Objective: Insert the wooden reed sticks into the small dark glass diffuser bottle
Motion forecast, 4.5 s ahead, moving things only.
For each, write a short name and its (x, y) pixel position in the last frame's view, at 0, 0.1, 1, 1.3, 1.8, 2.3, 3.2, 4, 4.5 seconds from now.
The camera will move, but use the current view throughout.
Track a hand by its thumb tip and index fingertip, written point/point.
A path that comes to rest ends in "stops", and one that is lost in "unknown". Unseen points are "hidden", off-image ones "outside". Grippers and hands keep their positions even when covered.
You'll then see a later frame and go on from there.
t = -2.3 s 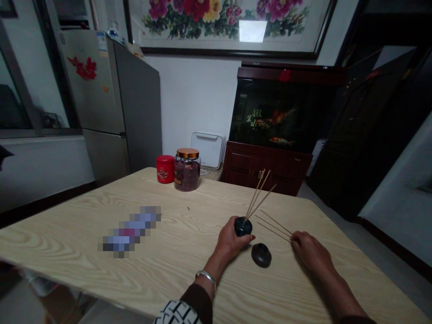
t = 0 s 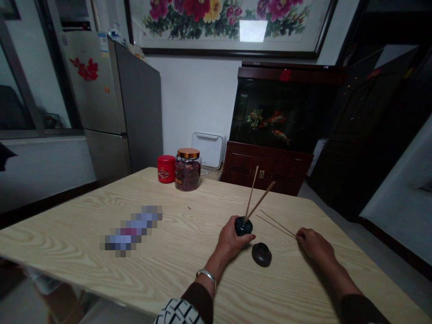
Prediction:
wooden reed stick: (294, 236) (294, 236) (291, 195) (282, 190) (251, 192) hidden hidden hidden hidden
wooden reed stick: hidden hidden (308, 248) (308, 248) (308, 248) (292, 235) (280, 192) (257, 192) hidden
right hand: (299, 236)/(298, 239) (299, 235)/(298, 240) (276, 203)/(276, 203) (265, 203)/(266, 202) (266, 219)/(264, 219) (301, 238)/(297, 239) (266, 203)/(265, 202) (249, 217)/(248, 219) (239, 227)/(243, 215)

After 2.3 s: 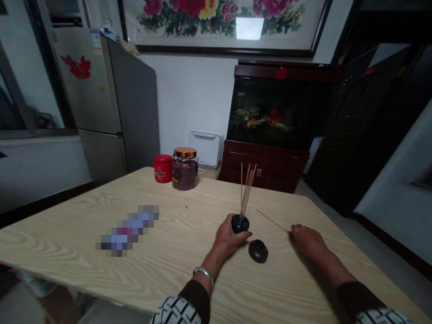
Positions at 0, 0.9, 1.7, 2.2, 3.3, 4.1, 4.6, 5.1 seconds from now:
small dark glass diffuser bottle: (240, 224) (241, 225) (241, 224) (240, 223) (249, 208) (249, 208) (249, 208) (247, 205)
wooden reed stick: (289, 232) (276, 190) (254, 191) hidden hidden hidden hidden hidden
left hand: (251, 234)/(242, 220) (251, 234)/(241, 220) (250, 234)/(241, 220) (250, 238)/(240, 216) (248, 235)/(239, 204) (258, 234)/(246, 173) (248, 222)/(241, 175) (251, 211)/(240, 196)
right hand: (298, 235)/(295, 237) (263, 201)/(262, 201) (246, 216)/(246, 217) (237, 225)/(240, 213) (267, 223)/(267, 200) (321, 232)/(308, 180) (315, 222)/(304, 179) (256, 194)/(255, 193)

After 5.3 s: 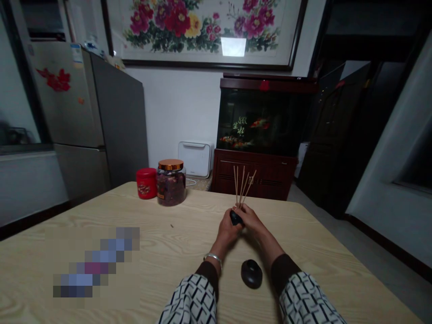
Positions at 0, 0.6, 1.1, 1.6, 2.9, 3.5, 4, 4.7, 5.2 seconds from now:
small dark glass diffuser bottle: (236, 218) (230, 233) (228, 236) (227, 236) (225, 238) (225, 237) (225, 239) (225, 240) (224, 249)
round dark bottle lid: (252, 274) (252, 274) (252, 274) (240, 216) (228, 221) (229, 226) (228, 226) (226, 227) (228, 230)
bunch of wooden reed sticks: (242, 186) (270, 169) (265, 239) hidden (280, 250) stops
left hand: (243, 224)/(235, 209) (237, 243)/(230, 224) (236, 248)/(228, 226) (235, 249)/(228, 228) (235, 250)/(228, 227) (235, 250)/(228, 227) (235, 251)/(229, 227) (235, 250)/(229, 228) (227, 244)/(228, 225)
right hand: (233, 207)/(234, 206) (259, 186)/(252, 195) (271, 252)/(274, 248) (235, 219)/(237, 206) (225, 229)/(222, 211) (225, 217)/(235, 199) (226, 231)/(227, 211) (222, 229)/(230, 220) (235, 236)/(234, 228)

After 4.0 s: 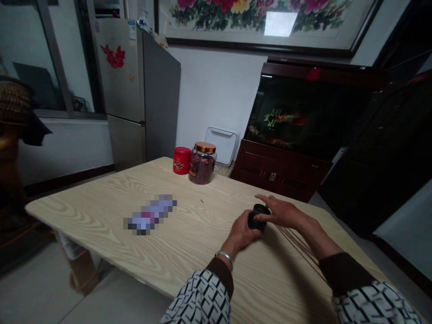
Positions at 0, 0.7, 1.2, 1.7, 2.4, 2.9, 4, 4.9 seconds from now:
small dark glass diffuser bottle: (257, 221) (257, 222) (260, 229) (275, 245) (275, 245) (275, 245) (261, 229) (262, 230)
round dark bottle lid: (261, 212) (260, 211) (264, 214) (280, 225) (280, 225) (280, 225) (267, 217) (271, 212)
left hand: (262, 234)/(257, 213) (262, 234)/(257, 213) (256, 226)/(257, 211) (257, 232)/(254, 238) (260, 185)/(261, 229) (259, 198)/(255, 232) (270, 240)/(264, 228) (270, 241)/(263, 226)
right hand: (257, 216)/(257, 199) (254, 213)/(259, 207) (267, 222)/(264, 215) (296, 238)/(287, 250) (395, 222)/(366, 264) (344, 220)/(328, 254) (261, 219)/(268, 211) (270, 223)/(264, 206)

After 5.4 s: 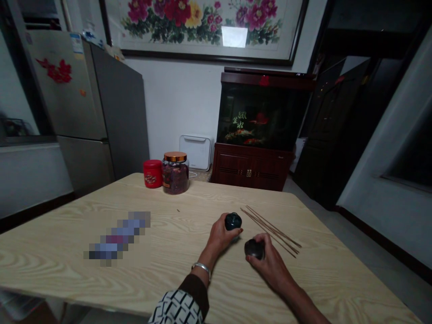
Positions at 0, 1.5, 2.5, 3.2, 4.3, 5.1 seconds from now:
wooden reed stick: hidden (260, 189) (246, 192) stops
wooden reed stick: hidden hidden hidden (268, 231) (270, 190) (243, 190)
right hand: (250, 257)/(256, 243) (251, 195)/(252, 197) (242, 210)/(241, 211) (266, 229)/(266, 232) (259, 197)/(261, 196) (243, 204)/(243, 204)

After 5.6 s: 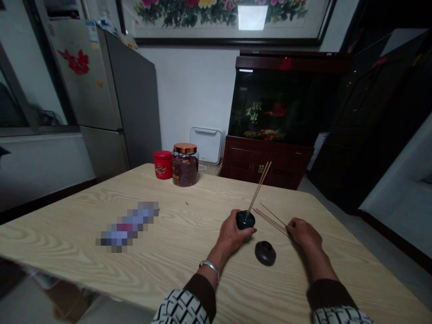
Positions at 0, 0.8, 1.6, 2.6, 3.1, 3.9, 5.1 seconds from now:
wooden reed stick: (288, 229) (292, 191) (262, 187) (267, 190) (267, 190) hidden hidden
wooden reed stick: hidden hidden hidden (283, 229) (297, 194) (258, 192) (258, 192)
wooden reed stick: hidden hidden hidden hidden hidden (303, 250) (287, 211)
right hand: (290, 227)/(289, 230) (283, 198)/(284, 196) (252, 204)/(252, 206) (284, 228)/(281, 227) (294, 198)/(297, 197) (258, 203)/(256, 203) (287, 212)/(286, 208)

